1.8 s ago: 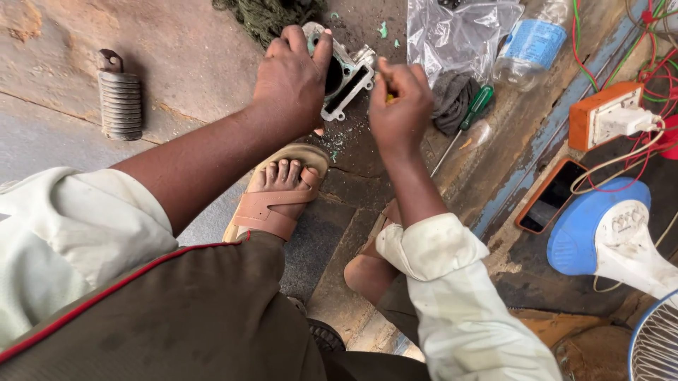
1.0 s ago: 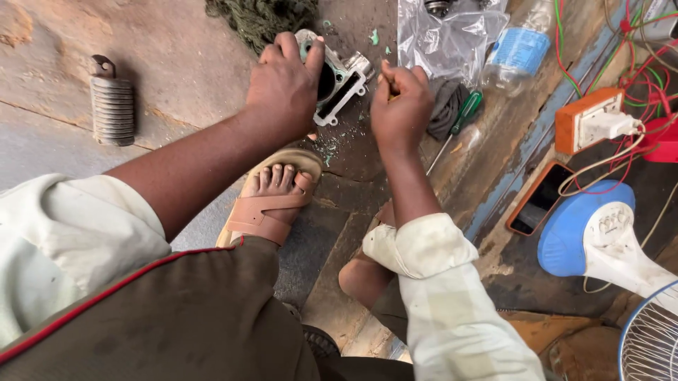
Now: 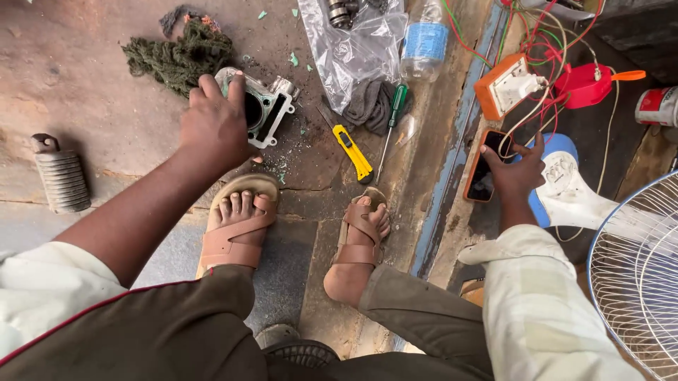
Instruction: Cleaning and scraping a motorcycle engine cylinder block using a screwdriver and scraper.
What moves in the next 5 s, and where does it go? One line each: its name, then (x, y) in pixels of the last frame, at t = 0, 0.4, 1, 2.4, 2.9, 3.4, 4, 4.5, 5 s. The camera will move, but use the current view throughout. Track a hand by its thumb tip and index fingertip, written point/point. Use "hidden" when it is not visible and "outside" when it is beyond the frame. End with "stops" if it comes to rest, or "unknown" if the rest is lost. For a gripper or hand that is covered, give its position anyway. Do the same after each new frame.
yellow utility knife: (351, 149) (351, 149) (351, 149) (347, 137) (336, 123) (336, 131) (330, 137) (306, 157) (294, 159)
left hand: (258, 158)/(233, 72) (259, 157)/(233, 72) (259, 157)/(232, 69) (257, 156)/(231, 74) (261, 159)/(235, 76) (260, 158)/(235, 76) (260, 155)/(232, 70) (247, 156)/(249, 72) (261, 166)/(222, 86)
right hand: (484, 150)/(544, 135) (481, 147)/(534, 127) (479, 146)/(529, 134) (336, 132)/(345, 121) (320, 113)/(316, 98) (305, 100)/(297, 83) (307, 111)/(303, 88) (291, 135)/(293, 116) (277, 138)/(276, 120)

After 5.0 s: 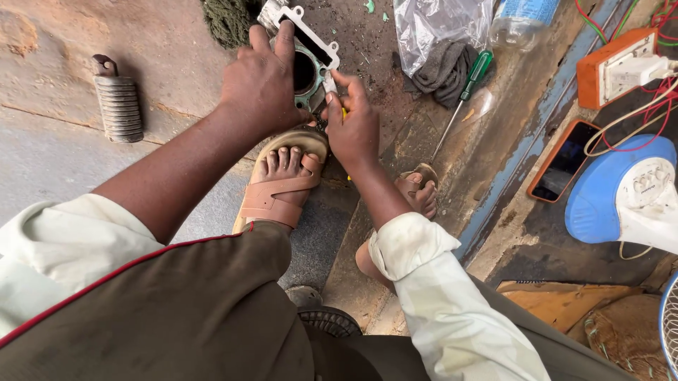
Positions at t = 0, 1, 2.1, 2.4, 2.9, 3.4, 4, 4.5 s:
yellow utility knife: (343, 121) (348, 123) (350, 120) (351, 119) (348, 141) (347, 132) (354, 134) (365, 127)
left hand: (307, 123)/(280, 23) (308, 121)/(280, 18) (310, 116)/(316, 25) (318, 99)/(316, 30) (314, 93)/(317, 31) (319, 98)/(323, 37) (313, 100)/(319, 35) (310, 99)/(317, 34)
right hand: (329, 94)/(333, 72) (341, 85)/(345, 67) (338, 91)/(339, 75) (342, 96)/(347, 81) (349, 93)/(333, 115) (325, 101)/(328, 119) (323, 102)/(335, 113) (332, 99)/(346, 101)

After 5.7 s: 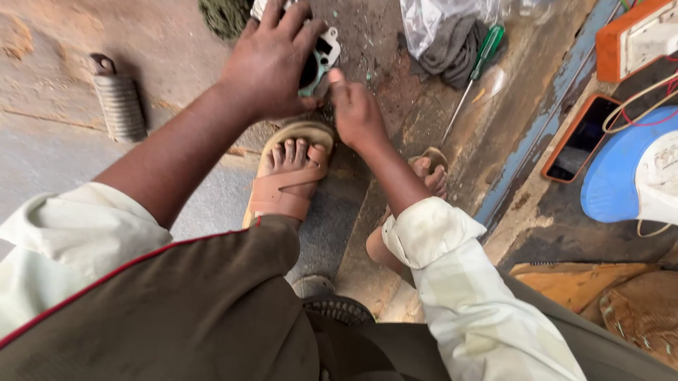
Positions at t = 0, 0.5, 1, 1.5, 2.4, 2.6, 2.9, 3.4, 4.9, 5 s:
silver engine cylinder block: (303, 51) (305, 49) (302, 53) (300, 55) (300, 60) (301, 65) (301, 60) (298, 61) (297, 63) (299, 67)
left hand: (314, 105)/(319, 22) (316, 104)/(321, 23) (315, 105)/(320, 23) (311, 101)/(318, 26) (313, 98)/(279, 1) (310, 99)/outside (315, 103)/(280, 3) (312, 102)/(279, 5) (311, 103)/(281, 8) (310, 97)/(278, 0)
right hand: (338, 76)/(340, 105) (340, 69)/(347, 106) (343, 70)/(343, 102) (329, 75)/(344, 114) (324, 82)/(330, 71) (333, 80)/(338, 69) (329, 81)/(332, 68) (333, 73)/(336, 61) (330, 73)/(332, 61) (327, 77)/(327, 62)

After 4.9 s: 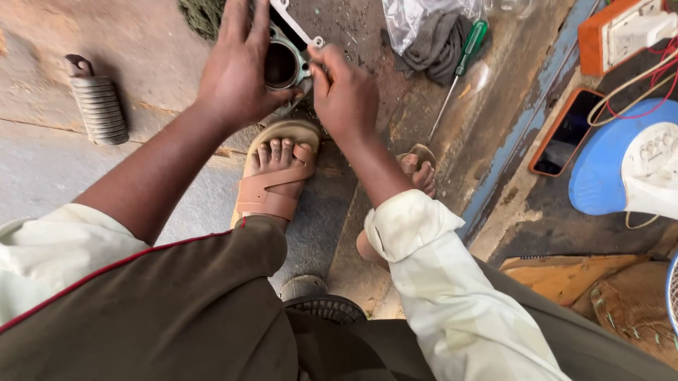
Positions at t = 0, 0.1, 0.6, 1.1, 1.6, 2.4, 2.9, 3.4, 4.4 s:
yellow utility knife: (335, 106) (336, 112) (336, 107) (341, 101) (338, 116) (333, 101) (336, 96) (334, 96) (336, 123)
left hand: (296, 95)/outside (295, 89)/outside (296, 91)/outside (297, 94)/outside (295, 89)/outside (295, 92)/outside (294, 94)/outside (295, 90)/outside (294, 109)/(274, 1)
right hand: (314, 64)/(316, 51) (312, 68)/(310, 53) (316, 66)/(316, 58) (321, 57)/(319, 41) (314, 67)/(311, 54) (307, 62)/(303, 44) (311, 57)/(308, 46) (310, 58)/(307, 38) (314, 83)/(316, 62)

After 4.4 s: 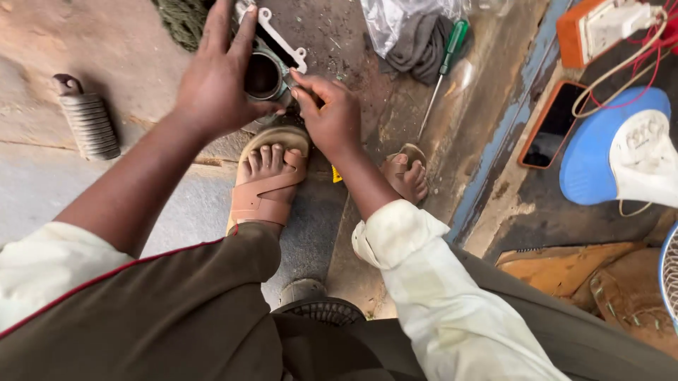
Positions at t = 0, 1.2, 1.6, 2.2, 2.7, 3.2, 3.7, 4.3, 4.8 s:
silver engine cylinder block: (265, 62) (261, 62) (261, 64) (259, 59) (253, 77) (251, 76) (260, 66) (261, 68) (263, 75)
yellow utility knife: (321, 129) (326, 95) (330, 90) (329, 81) (338, 78) (349, 73) (328, 111) (326, 96) (317, 105)
dark green stringy rag: (185, 18) (185, 18) (185, 18) (185, 18) (193, 24) (173, 11) (197, 3) stops
left hand: (279, 118)/(251, 14) (279, 119)/(246, 6) (277, 117)/(252, 14) (293, 105)/(230, 9) (238, 97)/(272, 9) (266, 120)/(190, 18) (251, 100)/(246, 12) (259, 102)/(252, 16) (267, 82)/(251, 33)
right hand: (296, 91)/(296, 70) (302, 69)/(300, 31) (307, 72)/(304, 55) (304, 64)/(301, 52) (302, 58)/(291, 48) (314, 59)/(304, 36) (288, 95)/(267, 85) (300, 70)/(299, 40) (299, 75)/(301, 66)

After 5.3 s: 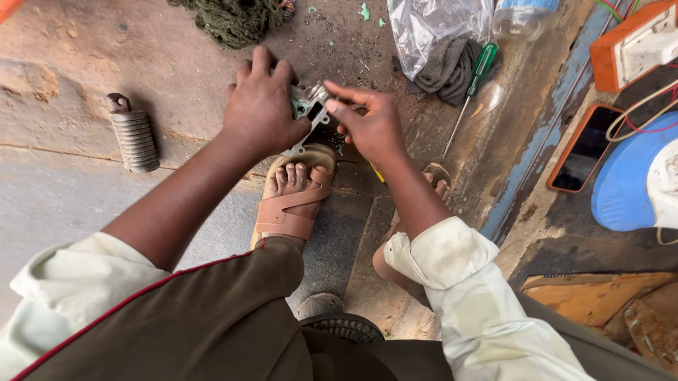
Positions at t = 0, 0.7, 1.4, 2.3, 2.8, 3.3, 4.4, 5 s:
yellow utility knife: (358, 142) (343, 143) (353, 139) stops
right hand: (328, 106)/(326, 84) (312, 123)/(314, 106) (320, 120)/(318, 107) stops

